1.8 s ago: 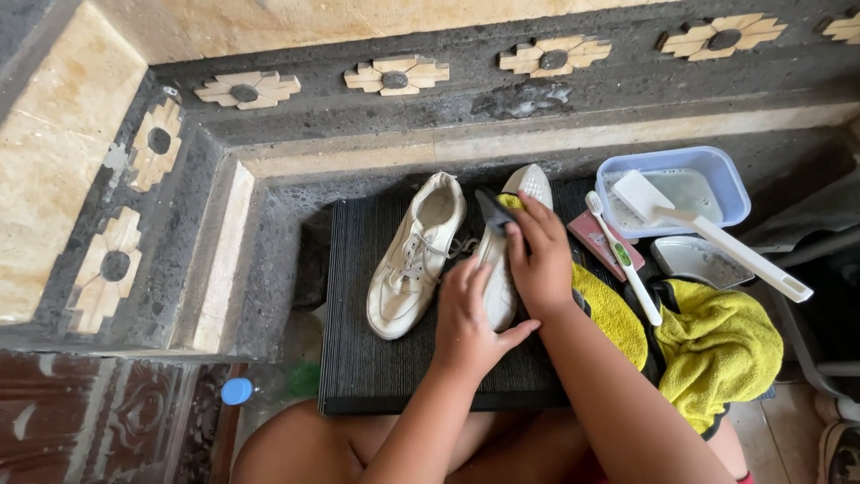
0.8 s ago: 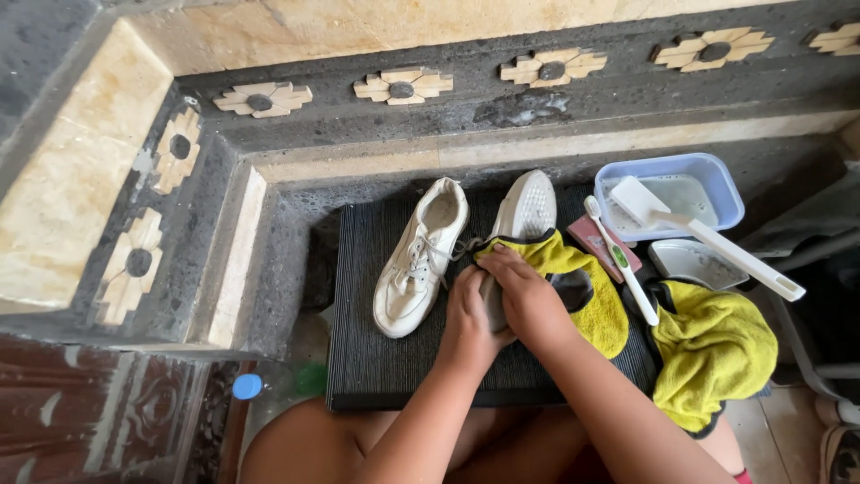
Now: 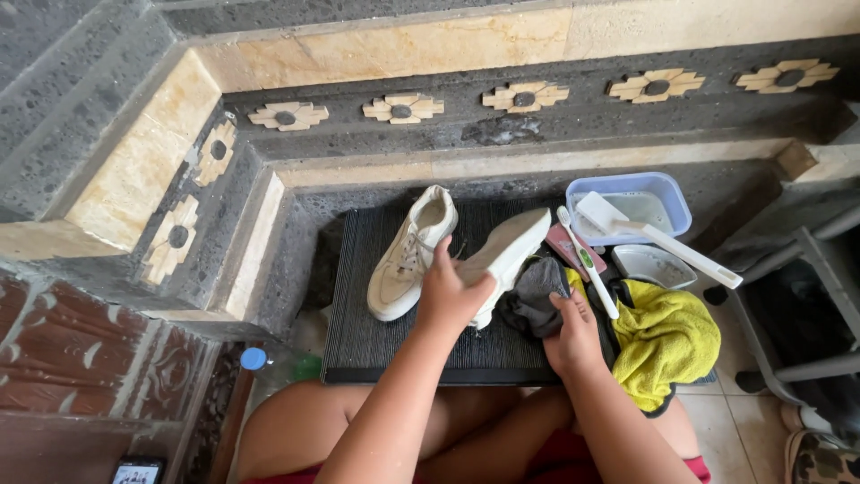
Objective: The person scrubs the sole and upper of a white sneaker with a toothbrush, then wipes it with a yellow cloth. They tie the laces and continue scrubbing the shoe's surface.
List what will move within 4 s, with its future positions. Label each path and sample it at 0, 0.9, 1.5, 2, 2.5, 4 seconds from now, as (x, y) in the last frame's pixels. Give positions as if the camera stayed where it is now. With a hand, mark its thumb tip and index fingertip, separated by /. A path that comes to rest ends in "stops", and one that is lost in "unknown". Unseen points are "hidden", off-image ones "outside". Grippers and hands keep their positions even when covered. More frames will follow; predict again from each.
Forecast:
white sneaker: (504, 259) (471, 275) (487, 254) (468, 269) (486, 273) (484, 272)
yellow and grey cloth: (544, 293) (542, 264) (513, 288) (600, 262) (583, 292) (536, 317)
left hand: (488, 284)/(448, 240) (476, 316)/(433, 276) (483, 335)/(420, 281) (483, 321)/(425, 280) (490, 337)/(458, 288) (489, 341)/(464, 289)
right hand: (555, 301)/(560, 286) (486, 245)/(482, 237) (468, 300)/(448, 306) (641, 260)/(622, 220) (572, 247)/(600, 205) (480, 352)/(469, 294)

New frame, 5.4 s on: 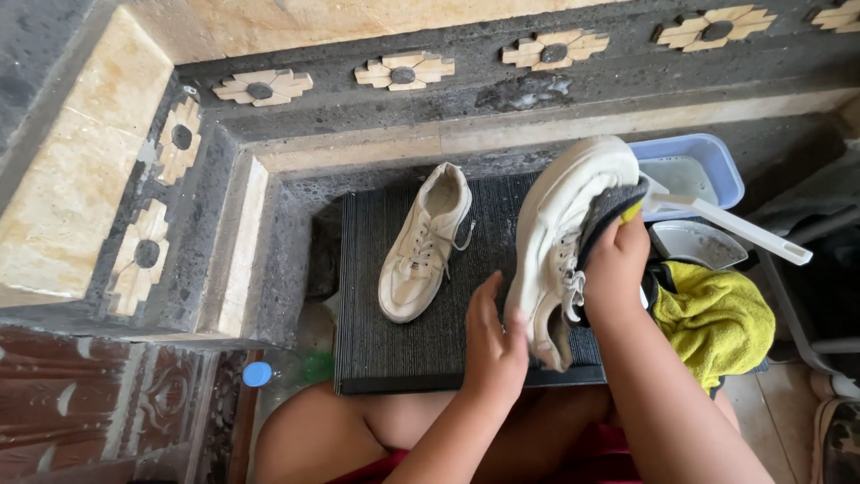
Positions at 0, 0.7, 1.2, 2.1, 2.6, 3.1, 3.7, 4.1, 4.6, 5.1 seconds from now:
white sneaker: (562, 242) (523, 240) (526, 169) (533, 131) (533, 131) (533, 131) (536, 146) (440, 154) (436, 184) (436, 184)
white sneaker: (425, 243) (425, 243) (425, 243) (437, 234) (426, 238) (565, 210) (616, 221) (597, 154) (519, 181) (503, 182)
yellow and grey cloth: (611, 222) (568, 303) (568, 327) (551, 318) (551, 318) (551, 318) (551, 318) (551, 318) (551, 318) (555, 292)
left hand: (517, 311)/(496, 274) (496, 281)/(493, 256) (495, 210)/(486, 191) (457, 294)/(422, 264) (421, 314)/(407, 269) (494, 275)/(465, 233) (544, 211)/(504, 190) (450, 228)/(417, 204) (484, 250)/(412, 232) (521, 280)/(482, 242)
right hand: (609, 234)/(602, 211) (570, 282)/(546, 282) (525, 307)/(565, 277) (474, 256)/(469, 215) (466, 238)/(463, 221) (609, 239)/(614, 245) (650, 253)/(652, 260) (554, 237)/(574, 216) (508, 255)/(529, 223) (543, 301)/(528, 273)

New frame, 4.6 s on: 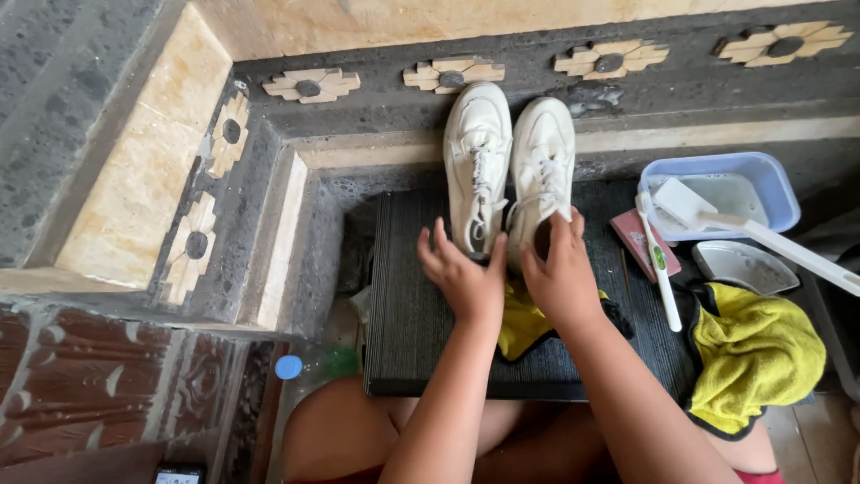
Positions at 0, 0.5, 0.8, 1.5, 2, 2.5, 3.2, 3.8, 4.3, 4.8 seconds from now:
white sneaker: (542, 177) (526, 178) (527, 181) (563, 200) (512, 206) (509, 208) (511, 212) (511, 212) (502, 211) (503, 214)
yellow and grey cloth: (528, 323) (568, 280) (567, 300) (561, 322) stops
green and white toothbrush: (658, 259) (658, 259) (658, 259) (637, 236) (636, 247) (647, 241) (618, 231) (607, 234) (593, 233) (573, 261)
left hand: (504, 241)/(437, 221) (538, 271)/(504, 233) (531, 265)/(519, 255) (575, 272)/(543, 249) (482, 260)/(468, 253) (476, 258)/(475, 253) (491, 267)/(478, 261) (492, 267)/(478, 262) (513, 280)/(466, 256) (517, 280)/(471, 258)
right hand: (527, 246)/(548, 217) (557, 293)/(545, 266) (604, 268)/(602, 264) (658, 275)/(647, 257) (671, 281)/(668, 273) (687, 265)/(682, 257) (638, 237)/(641, 221) (637, 249)/(635, 233) (675, 262)/(655, 245) (638, 263)/(622, 257)

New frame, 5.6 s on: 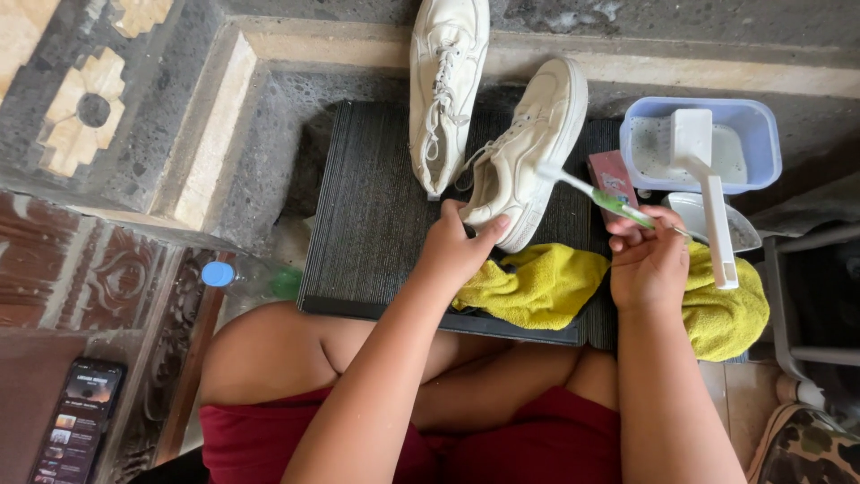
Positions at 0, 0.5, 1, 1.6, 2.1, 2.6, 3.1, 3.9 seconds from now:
white sneaker: (531, 152) (511, 151) (511, 151) (522, 153) (519, 158) (526, 157) (519, 155) (517, 155)
yellow and grey cloth: (540, 285) (542, 284) (580, 278) (546, 291) stops
green and white toothbrush: (611, 202) (598, 199) (593, 205) (596, 214) (582, 228) (598, 193) (577, 234) (580, 225)
left hand: (514, 218)/(472, 213) (541, 284)/(496, 237) (612, 305)/(598, 268) (525, 239)/(477, 210) (539, 246)/(472, 209) (529, 253)/(490, 207) (526, 252)/(476, 211) (531, 257)/(476, 210)
right hand: (662, 221)/(651, 211) (651, 217)/(639, 212) (651, 223)/(639, 218) (661, 221)/(639, 221) (647, 226)/(619, 233) (647, 214)/(632, 212) (631, 220)/(617, 226) (633, 223)/(616, 222)

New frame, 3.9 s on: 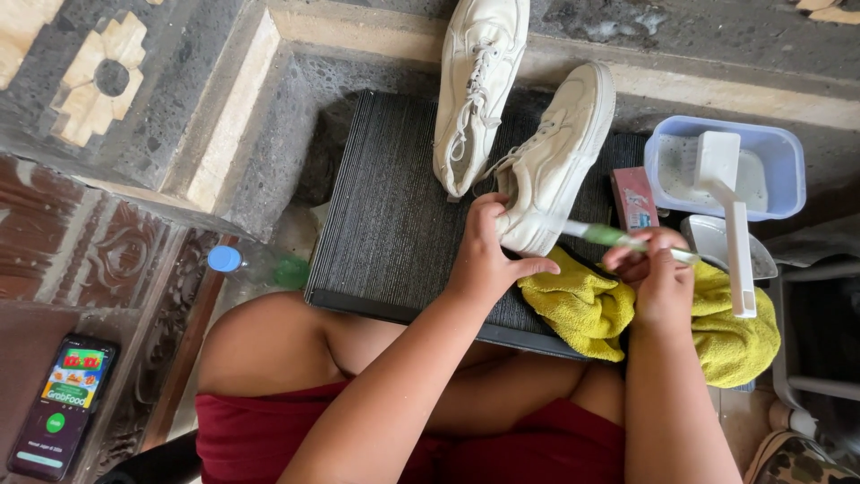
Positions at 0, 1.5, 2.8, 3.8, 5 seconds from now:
green and white toothbrush: (607, 235) (630, 222) (709, 206) (622, 180) (637, 195)
left hand: (561, 265)/(507, 213) (494, 219)/(503, 207) (507, 228)/(499, 233) (528, 271)/(500, 230) (537, 269)/(506, 233)
right hand: (663, 238)/(645, 235) (673, 234)/(657, 235) (757, 259)/(738, 245) (662, 196)/(641, 208) (657, 220)/(651, 200)

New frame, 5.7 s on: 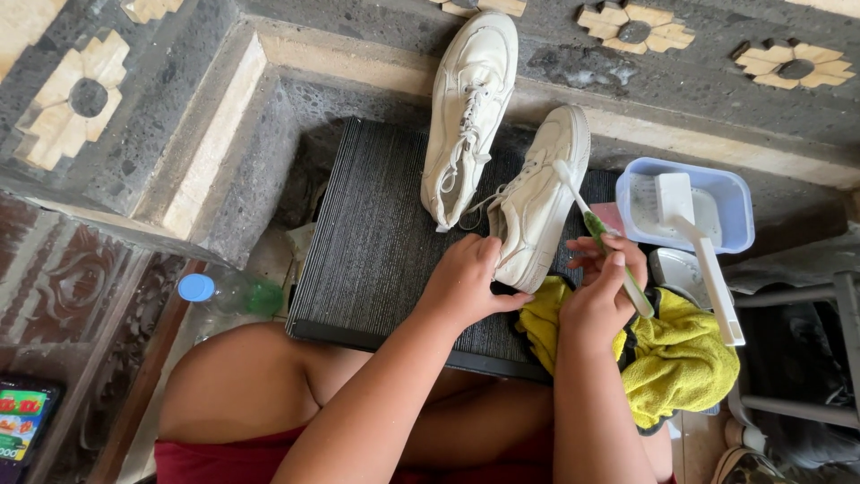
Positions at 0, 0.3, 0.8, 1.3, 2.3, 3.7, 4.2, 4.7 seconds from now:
white sneaker: (542, 198) (541, 198) (543, 200) (542, 200) (541, 202) (545, 221) stops
green and white toothbrush: (599, 234) (606, 248) (590, 246) (597, 239) (594, 221) (587, 244) (616, 206) (632, 154)
left hand: (523, 298)/(498, 258) (521, 299)/(496, 265) (522, 300)/(497, 266) (522, 300)/(497, 266) (525, 301)/(497, 269) (525, 317)/(495, 291) (529, 318)/(498, 288) (539, 315)/(502, 280)
right hand: (623, 257)/(607, 246) (603, 263)/(615, 258) (583, 254)/(591, 264) (586, 248)/(598, 252) (594, 250)/(600, 228) (584, 251)/(584, 245) (625, 216)/(610, 213) (627, 147)/(636, 177)

